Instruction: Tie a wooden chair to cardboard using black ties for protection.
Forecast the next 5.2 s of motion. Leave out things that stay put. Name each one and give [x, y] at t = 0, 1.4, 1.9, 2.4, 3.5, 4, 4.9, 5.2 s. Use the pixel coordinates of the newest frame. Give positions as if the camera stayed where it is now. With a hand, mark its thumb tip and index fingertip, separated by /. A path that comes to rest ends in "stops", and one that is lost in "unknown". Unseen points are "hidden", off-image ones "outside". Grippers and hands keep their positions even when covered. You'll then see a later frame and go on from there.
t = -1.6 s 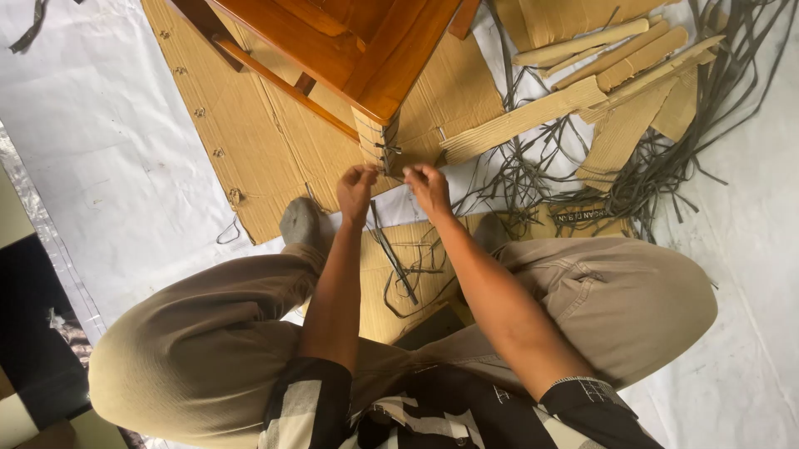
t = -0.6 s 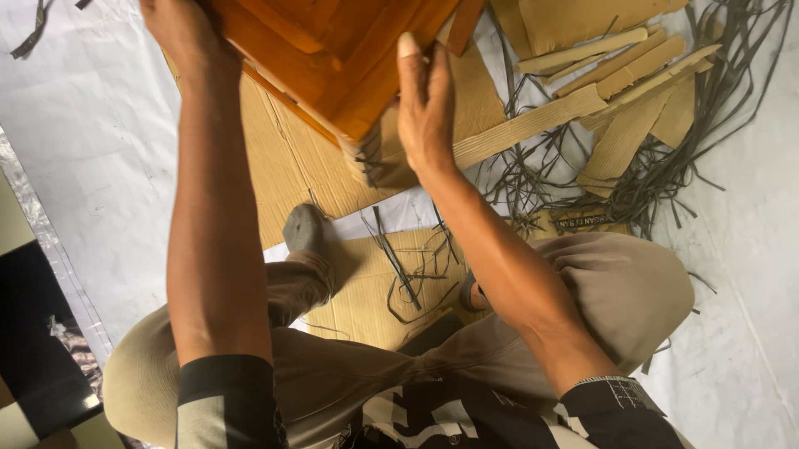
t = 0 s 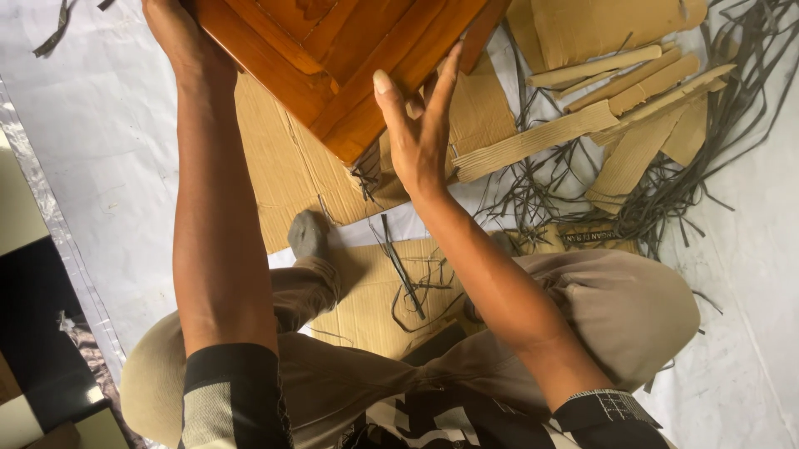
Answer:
wooden chair: [343, 56] [308, 15] [258, 34] [267, 29] [297, 44] [318, 28] stops
large flat cardboard sheet: [306, 162] [303, 144] [307, 164] [267, 167] [315, 175] [334, 161] stops
wide corrugated cardboard strip: [537, 140] [537, 140] [537, 140] [537, 140] [537, 140] [537, 140] [634, 54] [582, 58]
left hand: [225, 41]/[237, 38] outside [208, 49]/[153, 67] [239, 42]/[198, 88] [355, 92]/[288, 102] [493, 160]/[490, 163] [487, 226]/[481, 194] [501, 225]/[486, 194]
right hand: [381, 88]/[456, 46] outside [457, 10]/outside [481, 5]/[472, 0] [556, 14]/[523, 27] [528, 145]/[522, 145] [588, 116]/[604, 104] [562, 94]/[566, 92]

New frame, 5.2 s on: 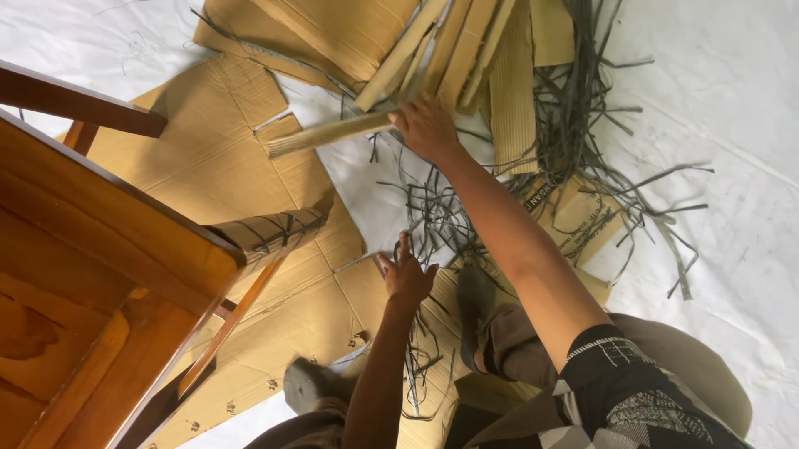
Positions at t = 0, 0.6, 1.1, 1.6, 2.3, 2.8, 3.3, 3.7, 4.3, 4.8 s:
wide corrugated cardboard strip: [350, 128] [371, 191] stops
narrow folded cardboard strip: [416, 62] [425, 68] [423, 108] [354, 212] [296, 330] [239, 315] [227, 301] [225, 303] [239, 286] [238, 288]
left hand: [437, 269]/[405, 245] [444, 267]/[410, 247] [415, 268]/[408, 249] [364, 278]/[352, 262] [219, 389]/[264, 357] [225, 362]/[202, 349] [205, 334]/[192, 328] [210, 343]/[190, 318] [229, 316]/[214, 314] [232, 319]/[211, 326]
right hand: [393, 116]/[399, 104] [401, 110]/[401, 103] [422, 173]/[425, 174] [364, 300]/[365, 293] [342, 281]/[333, 279] [283, 282]/[270, 276] [262, 277]/[230, 276] [255, 278]/[234, 280] [263, 260]/[256, 260] [274, 256]/[263, 254]

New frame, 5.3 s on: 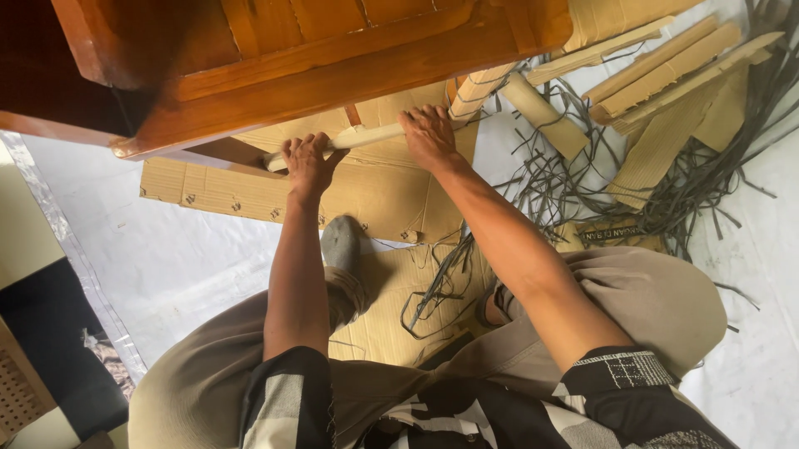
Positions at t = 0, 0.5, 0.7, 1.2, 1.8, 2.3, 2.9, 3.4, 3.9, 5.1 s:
narrow folded cardboard strip: [365, 137] [359, 162] [359, 163] [363, 150] [373, 139] [370, 146] stops
black tie: hidden hidden hidden hidden hidden hidden hidden [531, 194] [495, 212] [451, 171]
left hand: [347, 153]/[329, 147] [339, 176]/[323, 166] [340, 177]/[323, 168] [345, 167]/[330, 158] [356, 158]/[337, 148] [423, 186]/[422, 159] [465, 246]/[469, 233] [468, 256]/[476, 242] [474, 207]/[471, 205] [422, 157]/[434, 132]
right hand: [409, 132]/[406, 122] [400, 164]/[401, 159] [399, 169]/[400, 162] [407, 149]/[403, 142] [417, 138]/[410, 115] [466, 190]/[466, 176] [543, 221]/[546, 211] [528, 210]/[533, 188] [503, 205]/[498, 190] [453, 184]/[448, 181]

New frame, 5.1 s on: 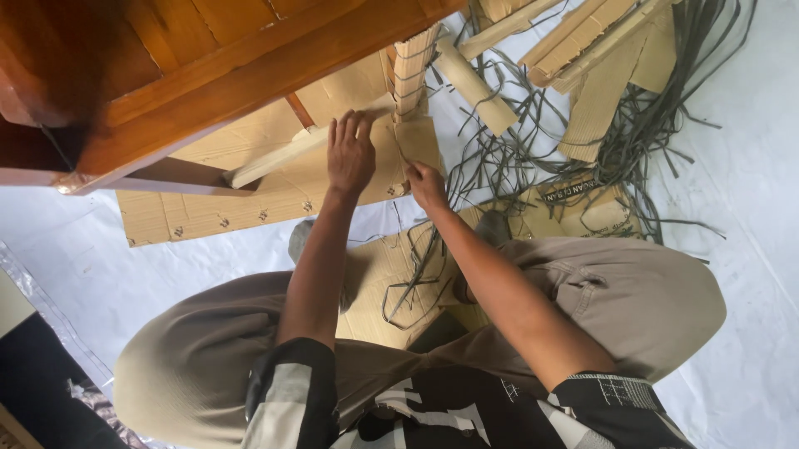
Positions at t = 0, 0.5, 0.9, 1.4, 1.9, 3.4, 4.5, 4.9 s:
black tie: [402, 152] [390, 144] [380, 156] [381, 122] [375, 107] stops
left hand: [365, 141]/[371, 114] [369, 125]/[360, 116] [369, 101]/[358, 102] [363, 103]/[355, 103] [370, 96]/[362, 103] [371, 90]/[368, 105] [374, 99]/[372, 96] [374, 108]/[376, 102]
right hand: [405, 165]/[401, 164] [389, 125]/[388, 122] [380, 114]/[379, 112] [384, 120]/[380, 118] [380, 105]/[375, 110] [374, 120]/[381, 99] [382, 120]/[379, 113] [375, 119]/[373, 117]

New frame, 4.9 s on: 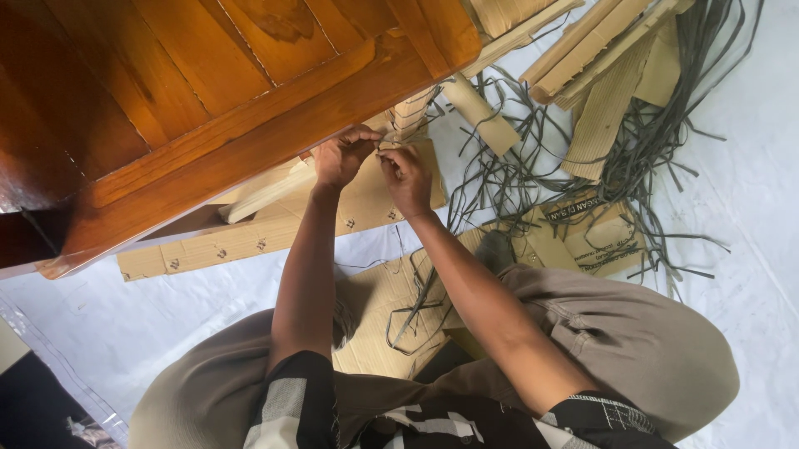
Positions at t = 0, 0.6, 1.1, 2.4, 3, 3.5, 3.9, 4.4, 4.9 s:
left hand: [376, 144]/[378, 138] [380, 145]/[382, 140] [378, 143]/[381, 136] [380, 141]/[372, 137] [365, 132]/[358, 135] [362, 130]/[361, 137] [372, 134]/[368, 135] [373, 139]/[378, 131] [374, 141]/[375, 133]
right hand: [379, 157]/[376, 155] [387, 145]/[392, 143] [386, 145]/[388, 143] [383, 146]/[384, 141] [391, 160]/[388, 154] [380, 163]/[380, 158] [374, 149]/[375, 138] [378, 145]/[378, 140] [384, 142]/[385, 140]

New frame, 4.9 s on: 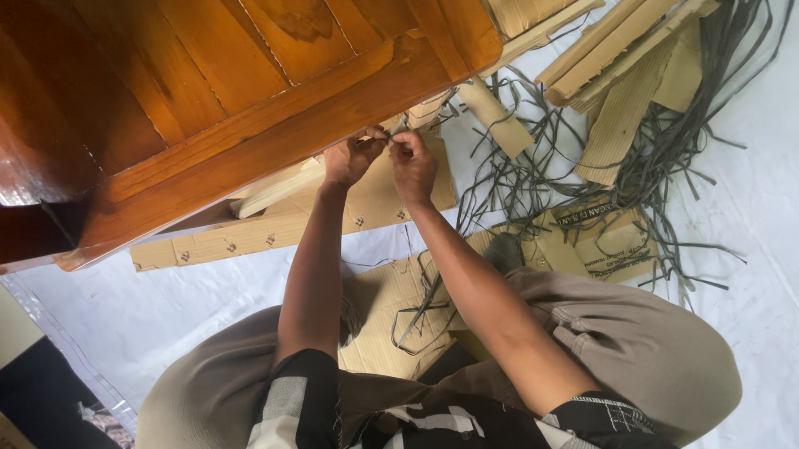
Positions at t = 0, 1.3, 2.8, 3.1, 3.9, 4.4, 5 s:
black tie: hidden hidden hidden hidden [510, 202] [435, 219] [410, 222]
left hand: [383, 142]/[384, 133] [380, 144]/[384, 136] [385, 147]/[375, 137] [389, 147]/[374, 134] [448, 234]/[453, 230] [434, 209]/[432, 208] [409, 210]/[404, 211]
right hand: [393, 143]/[394, 141] [382, 147]/[385, 138] [401, 183]/[401, 182] [426, 199]/[430, 196] [500, 217]/[499, 209] [443, 231]/[434, 225] [415, 229]/[416, 220]

